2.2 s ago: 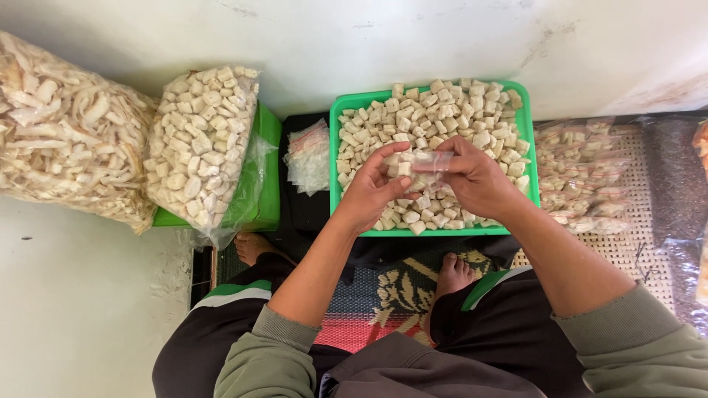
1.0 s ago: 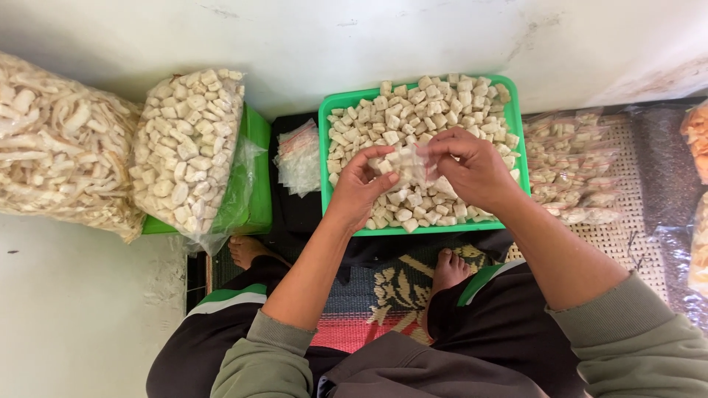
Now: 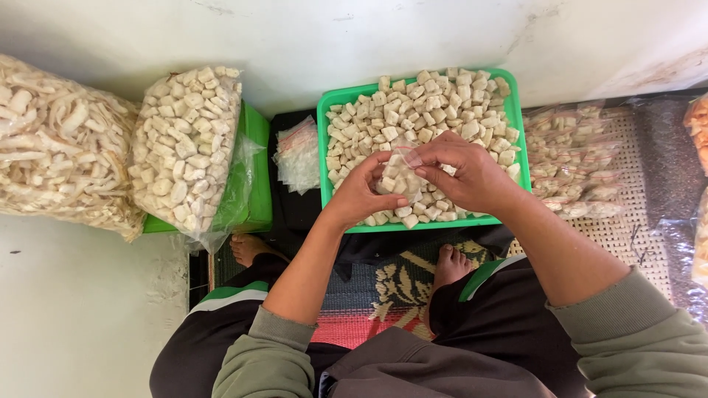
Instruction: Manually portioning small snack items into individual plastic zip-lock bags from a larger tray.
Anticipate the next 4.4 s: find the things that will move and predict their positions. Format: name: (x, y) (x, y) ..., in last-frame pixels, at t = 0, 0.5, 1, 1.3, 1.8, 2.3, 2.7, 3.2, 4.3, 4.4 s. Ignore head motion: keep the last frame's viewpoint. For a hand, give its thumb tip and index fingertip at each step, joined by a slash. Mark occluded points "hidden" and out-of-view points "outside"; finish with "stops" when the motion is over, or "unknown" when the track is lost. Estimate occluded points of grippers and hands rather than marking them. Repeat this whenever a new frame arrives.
small clear zip-lock bag of snacks: (399, 174) (398, 179) (383, 164) (374, 163) (368, 162) (368, 162) (372, 161) (371, 161) (388, 174) (394, 179)
small beige snack cube: hidden hidden hidden hidden hidden hidden hidden hidden (432, 144) (424, 156)
left hand: (402, 204)/(396, 159) (409, 204)/(402, 153) (392, 188)/(380, 144) (387, 185)/(373, 141) (381, 184)/(367, 140) (381, 183)/(367, 140) (382, 183)/(368, 140) (384, 184)/(371, 140) (393, 198)/(387, 157) (398, 204)/(394, 162)
right hand: (419, 169)/(415, 169) (417, 174)/(413, 167) (451, 153)/(445, 150) (429, 166)/(432, 164) (422, 157)/(423, 149) (437, 151)/(438, 144) (450, 139)/(452, 128) (443, 149)/(442, 149) (437, 156)/(438, 138) (431, 169)/(429, 146)

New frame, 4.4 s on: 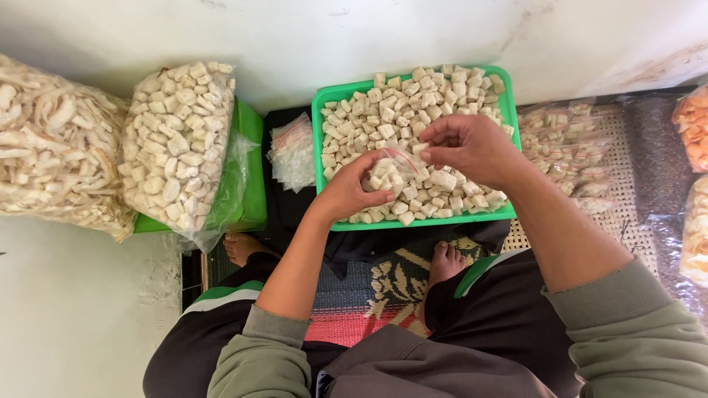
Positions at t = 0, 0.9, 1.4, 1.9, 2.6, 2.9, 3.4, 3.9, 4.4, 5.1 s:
small clear zip-lock bag of snacks: (391, 174) (395, 183) (392, 184) (390, 184) (390, 187) (390, 184) (387, 175) (384, 162) (381, 170) (355, 158)
left hand: (395, 198)/(391, 156) (401, 210)/(402, 164) (398, 208)/(401, 168) (395, 206)/(400, 166) (397, 206)/(402, 167) (395, 205)/(399, 171) (402, 206)/(391, 152) (400, 190)/(384, 139) (395, 196)/(386, 148) (371, 186)/(356, 139)
right hand: (427, 162)/(426, 140) (404, 175)/(406, 172) (411, 184)/(410, 176) (403, 182)/(405, 174) (398, 182)/(406, 176) (405, 173)/(402, 174) (410, 171)/(408, 168) (407, 168)/(402, 154) (409, 172)/(406, 175) (405, 161)/(401, 150)

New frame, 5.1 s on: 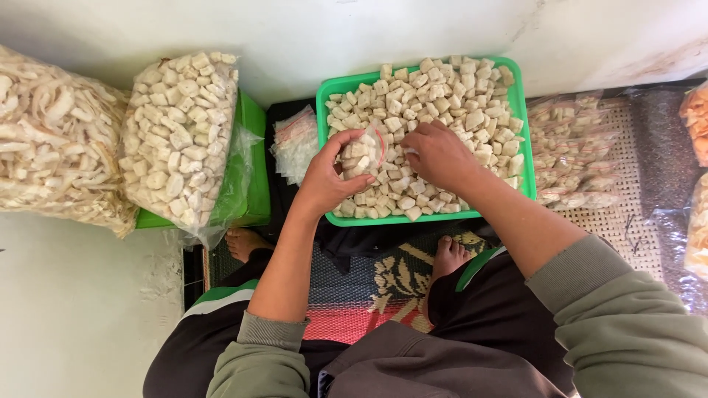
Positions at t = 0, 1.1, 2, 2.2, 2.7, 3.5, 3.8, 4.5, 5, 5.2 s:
small clear zip-lock bag of snacks: (361, 153) (369, 160) (386, 185) (384, 185) (384, 187) (385, 188) (386, 189) (387, 194) (393, 183) (387, 181)
left hand: (377, 182)/(362, 134) (382, 187)/(370, 140) (395, 214)/(400, 165) (396, 211)/(399, 163) (394, 211)/(398, 169) (398, 214)/(401, 173) (397, 213)/(402, 174) (400, 220)/(403, 183) (397, 197)/(400, 155) (395, 200)/(398, 155)
right hand: (411, 156)/(407, 146) (415, 147)/(415, 134) (404, 185)/(404, 184) (399, 188)/(402, 183) (400, 184)/(397, 181) (399, 181)/(397, 180) (396, 186)/(393, 183) (392, 186)/(396, 192) (412, 178)/(396, 179) (419, 198)/(397, 182)

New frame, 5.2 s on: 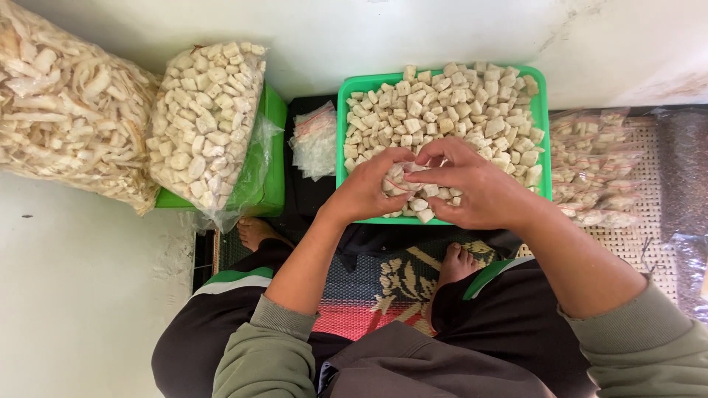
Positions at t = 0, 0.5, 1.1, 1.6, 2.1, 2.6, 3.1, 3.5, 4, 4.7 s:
right hand: (433, 197)/(412, 180) (410, 185)/(408, 184) (405, 183)/(414, 186) (413, 189)/(412, 191) (414, 188)/(421, 188) (411, 187)/(417, 187) stops

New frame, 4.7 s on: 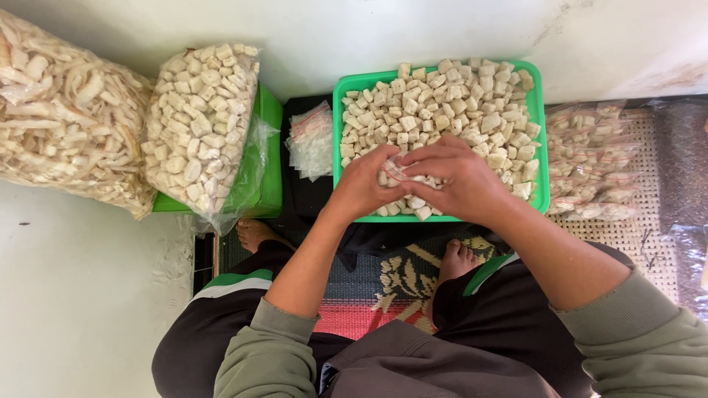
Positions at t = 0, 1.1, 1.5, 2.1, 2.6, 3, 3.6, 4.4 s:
small clear zip-lock bag of snacks: (393, 172) (366, 160) (367, 161) (398, 176) (399, 176) (399, 177) (398, 178) (359, 155)
left hand: (409, 193)/(400, 155) (385, 178)/(369, 147) (386, 180)/(370, 147) (408, 195)/(402, 157) (412, 196)/(408, 158) (413, 199)/(408, 159) (411, 203)/(405, 160) (373, 180)/(358, 142)
right hand: (402, 186)/(404, 181) (416, 163)/(419, 159) (419, 155)/(419, 151) (415, 178)/(407, 171) (410, 178)/(411, 175) (412, 177)/(411, 176) (410, 178)/(404, 177) (401, 146)/(403, 151)

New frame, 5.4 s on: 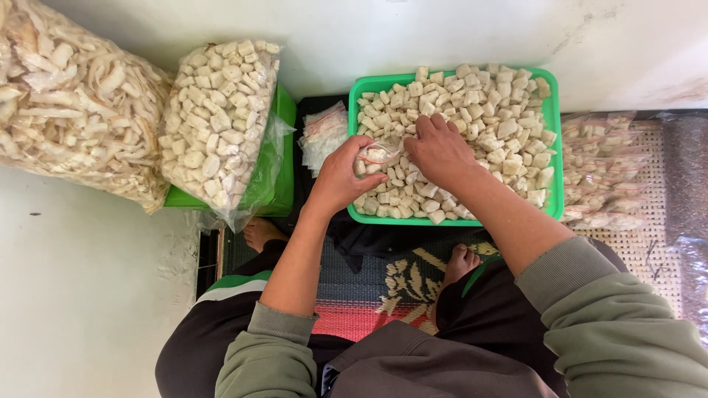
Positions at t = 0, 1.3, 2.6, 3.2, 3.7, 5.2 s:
small clear zip-lock bag of snacks: (376, 158) (390, 166) (402, 177) (404, 167) (402, 165) (387, 160)
left hand: (387, 183)/(374, 145) (399, 191)/(390, 149) (421, 205)/(410, 158) (423, 194)/(411, 149) (425, 189)/(402, 152) (406, 176)/(396, 142)
right hand: (413, 157)/(415, 150) (423, 157)/(421, 147) (416, 179)/(409, 176) (416, 181)/(411, 179) (415, 182)/(415, 176) (438, 136)/(439, 145)

